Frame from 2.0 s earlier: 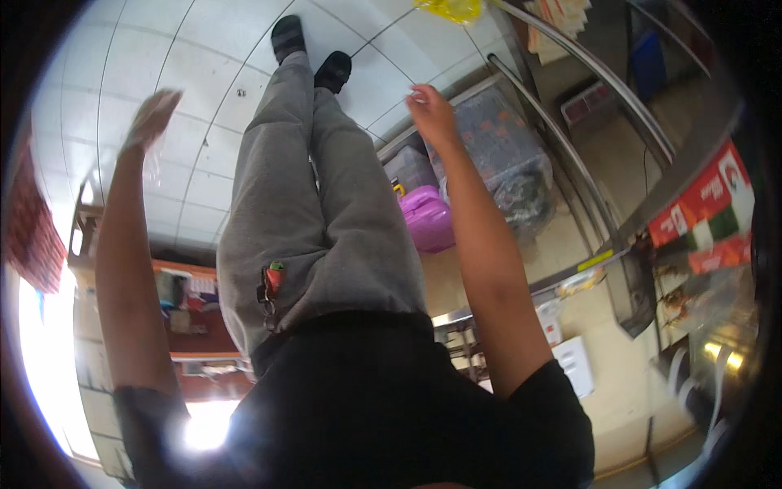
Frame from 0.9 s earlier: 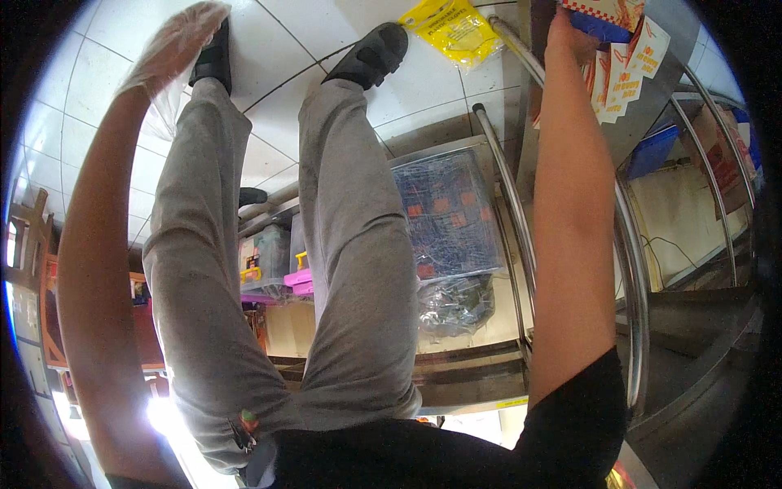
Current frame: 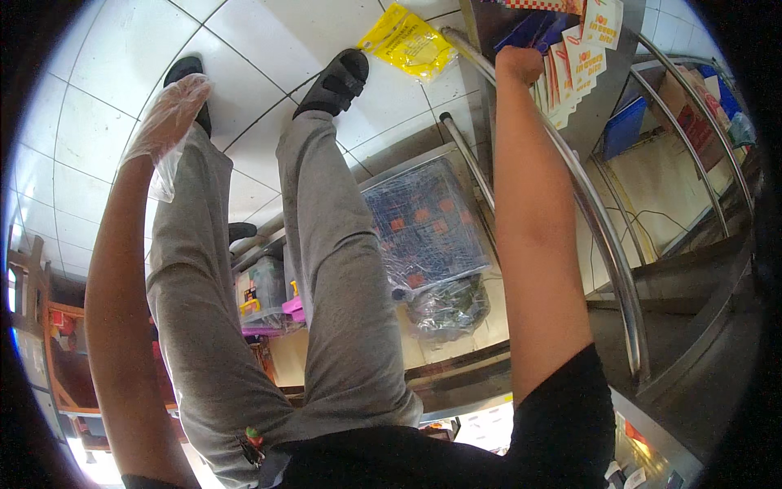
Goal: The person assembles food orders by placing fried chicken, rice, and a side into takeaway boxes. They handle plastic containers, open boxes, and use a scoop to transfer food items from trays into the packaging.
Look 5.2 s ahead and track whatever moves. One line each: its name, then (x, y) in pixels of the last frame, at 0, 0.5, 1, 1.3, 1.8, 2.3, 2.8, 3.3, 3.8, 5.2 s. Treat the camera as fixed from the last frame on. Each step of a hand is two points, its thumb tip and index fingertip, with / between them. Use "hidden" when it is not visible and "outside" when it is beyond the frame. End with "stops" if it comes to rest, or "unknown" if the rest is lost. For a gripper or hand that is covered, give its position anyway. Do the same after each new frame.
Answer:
blue takeaway box: hidden hidden (513, 26) (614, 99) (570, 125) (493, 81) outside outside outside (529, 203)
flat blue printed takeaway boxes: (535, 34) (569, 57) (562, 86) (625, 220) (603, 229) (453, 270) (414, 285) (436, 275) (593, 78) (551, 25)
left hand: (210, 84)/(202, 77) (403, 33)/(389, 21) (505, 59)/(498, 39) (589, 111)/(584, 94) (592, 86)/(597, 129) (407, 168)/(404, 99) outside/(303, 19) unknown
right hand: (513, 46)/(520, 58) (562, 78)/(565, 79) (559, 155)/(561, 137) (584, 287)/(594, 272) (544, 304)/(558, 293) (514, 306)/(521, 297) (477, 335)/(468, 330) (505, 312)/(513, 303) (622, 128)/(601, 121) (580, 135)/(573, 99)

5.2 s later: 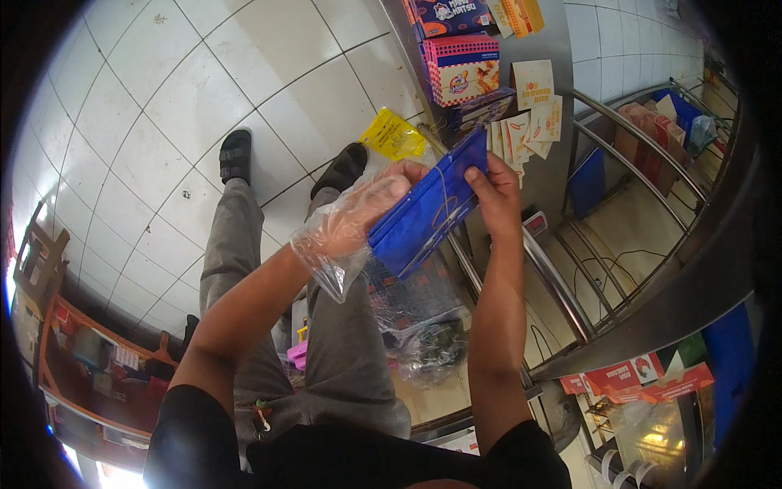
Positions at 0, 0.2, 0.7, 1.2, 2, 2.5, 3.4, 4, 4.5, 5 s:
blue takeaway box: hidden hidden hidden hidden (386, 208) (447, 254) (448, 460) (402, 455) (443, 463) (435, 483)
blue takeaway box: (430, 203) (426, 201) (406, 211) (381, 222) (381, 156) (394, 114) (446, 399) (445, 386) (449, 429) (449, 429)
left hand: (414, 188)/(431, 178) (401, 198)/(427, 178) (378, 233)/(397, 199) (350, 232)/(358, 200) (353, 164)/(336, 154) (369, 114)/(363, 114) (451, 419)/(450, 385) (450, 393)/(460, 376) (431, 469)/(431, 459) (427, 465)/(442, 435)
right hand: (463, 169)/(460, 153) (469, 161)/(472, 139) (440, 196)/(462, 169) (395, 207)/(431, 185) (411, 222)/(415, 218) (464, 281)/(475, 277) (435, 476)/(433, 471) (385, 466)/(379, 463) (432, 473)/(443, 461) outside

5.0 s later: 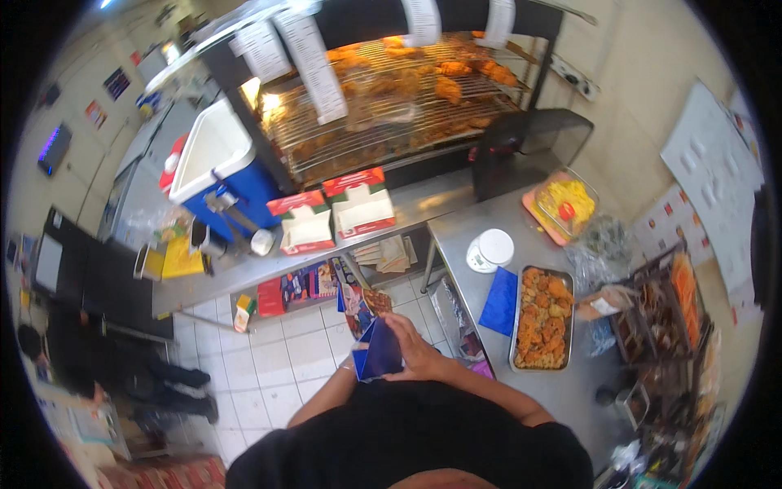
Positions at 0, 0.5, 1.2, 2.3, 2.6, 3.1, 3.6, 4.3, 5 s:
blue takeaway box: (373, 336) (365, 334) (345, 329) (363, 328) (378, 314) (359, 326) (411, 349) (508, 398) (585, 409)
blue takeaway box: (500, 301) (500, 301) (500, 301) (500, 301) (500, 301) (500, 301) (500, 301) (500, 301) (481, 293)
left hand: (383, 338)/(398, 322) (385, 338)/(393, 325) (367, 326)/(377, 317) (375, 341)/(377, 329) (383, 339)/(385, 326) (379, 332)/(374, 313) (384, 348)/(382, 321) (491, 375)/(511, 360) (477, 297)/(465, 290)
right hand: (386, 375)/(390, 316) (363, 361)/(383, 309) (358, 358)/(357, 318) (371, 324)/(393, 310) (376, 320)/(406, 314) (367, 337)/(391, 312) (439, 355)/(453, 345) (535, 425)/(543, 405) (576, 443)/(584, 446)

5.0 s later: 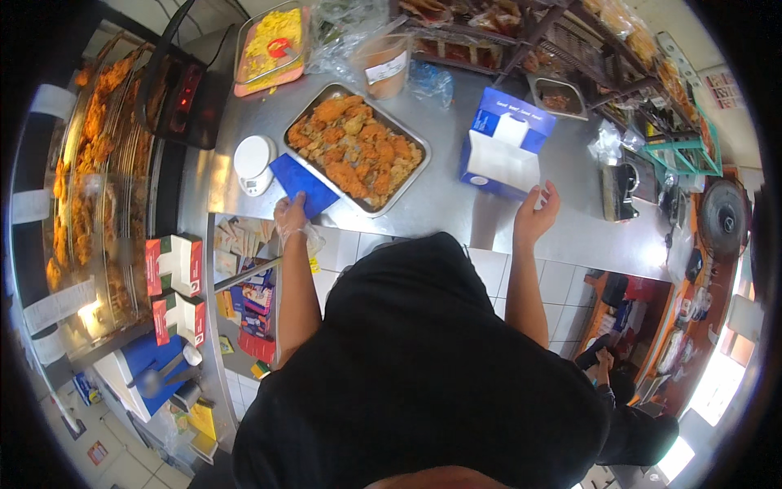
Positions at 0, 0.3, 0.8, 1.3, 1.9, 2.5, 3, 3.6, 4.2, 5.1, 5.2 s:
blue takeaway box: (303, 185) (290, 200) (280, 214) (279, 256) (267, 239) (289, 253) (343, 245) (430, 257) (496, 224) stops
left hand: (303, 191)/(295, 196) (281, 219)/(281, 221) (273, 249)/(267, 246) (295, 250)/(280, 234) (288, 246)/(239, 247) (290, 261)/(252, 242) (310, 280)/(286, 258) (372, 248)/(375, 217) (461, 223)/(453, 205) (318, 357)/(316, 359) (327, 367)/(326, 369)
right hand: (535, 187)/(548, 180) (498, 180)/(510, 167) (358, 194)/(359, 173) (290, 262)/(293, 256) (302, 242)/(306, 235) (317, 262)/(303, 250) (372, 247)/(365, 209) (484, 244)/(473, 220) (555, 233)/(558, 228) (504, 136)/(539, 112) (456, 137)/(499, 105)

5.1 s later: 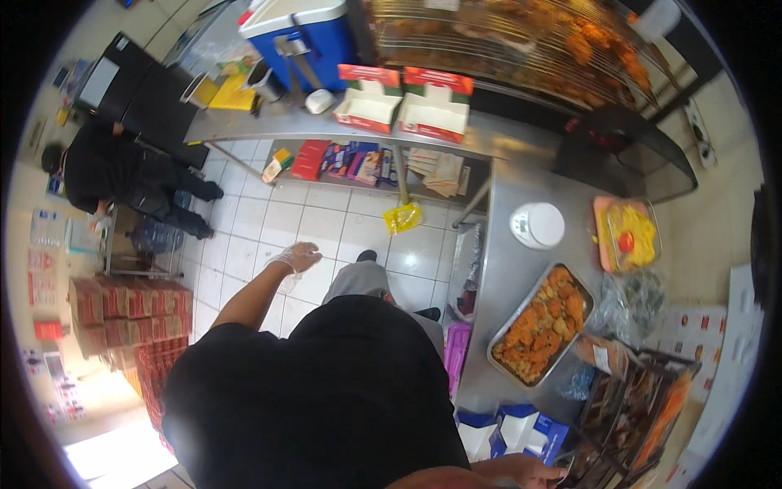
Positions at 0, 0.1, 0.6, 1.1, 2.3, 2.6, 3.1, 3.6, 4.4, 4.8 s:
white wrapped rice ball: (319, 101) (319, 101) (329, 98) (318, 107) (471, 448) (475, 428) (468, 441) stops
left hand: (322, 257)/(316, 250) (306, 262)/(301, 256) (343, 106)/(324, 100) (324, 110)/(317, 104) (425, 349)/(455, 347) (403, 292)/(419, 285) (403, 269)/(409, 269) (405, 225)/(411, 238) (391, 245)/(388, 244) (388, 243)/(380, 240)
right hand: (564, 460)/(574, 476) (574, 442)/(587, 462) (433, 193)/(449, 185) (379, 241)/(388, 234) (474, 437)/(475, 457) (478, 423)/(476, 434) (471, 442)/(474, 450) (446, 353)/(471, 357) (443, 347)/(469, 346) (441, 351)/(464, 345)

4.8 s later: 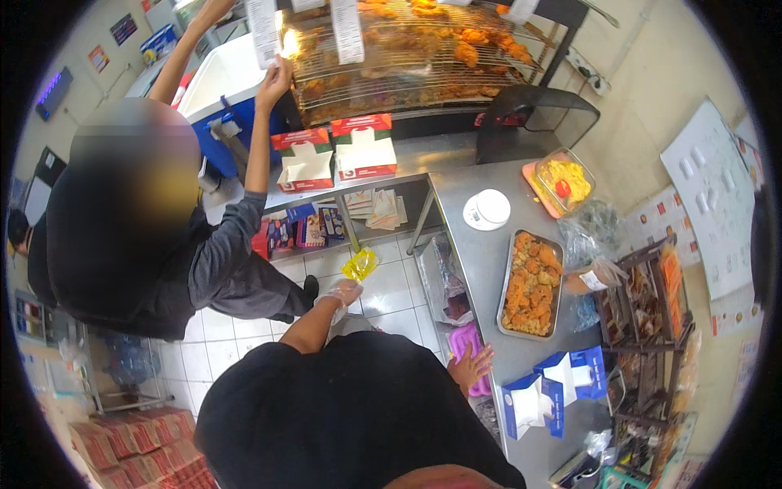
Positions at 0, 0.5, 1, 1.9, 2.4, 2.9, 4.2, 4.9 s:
white wrapped rice ball: hidden hidden hidden hidden hidden hidden (270, 147) (567, 387)
left hand: (363, 289)/(355, 290) (326, 310)/(321, 314) (325, 295)/(320, 299) (196, 114)/(208, 104) (262, 62)/(259, 62) (302, 74)/(301, 72) (252, 151)/(297, 129) (507, 329)/(508, 329)
right hand: (454, 359)/(472, 344) (459, 360)/(469, 345) (457, 361)/(469, 345) (471, 343)/(489, 343) (392, 308)/(407, 306) (349, 341)/(350, 350) (416, 283)/(422, 275) (558, 379)/(572, 386)

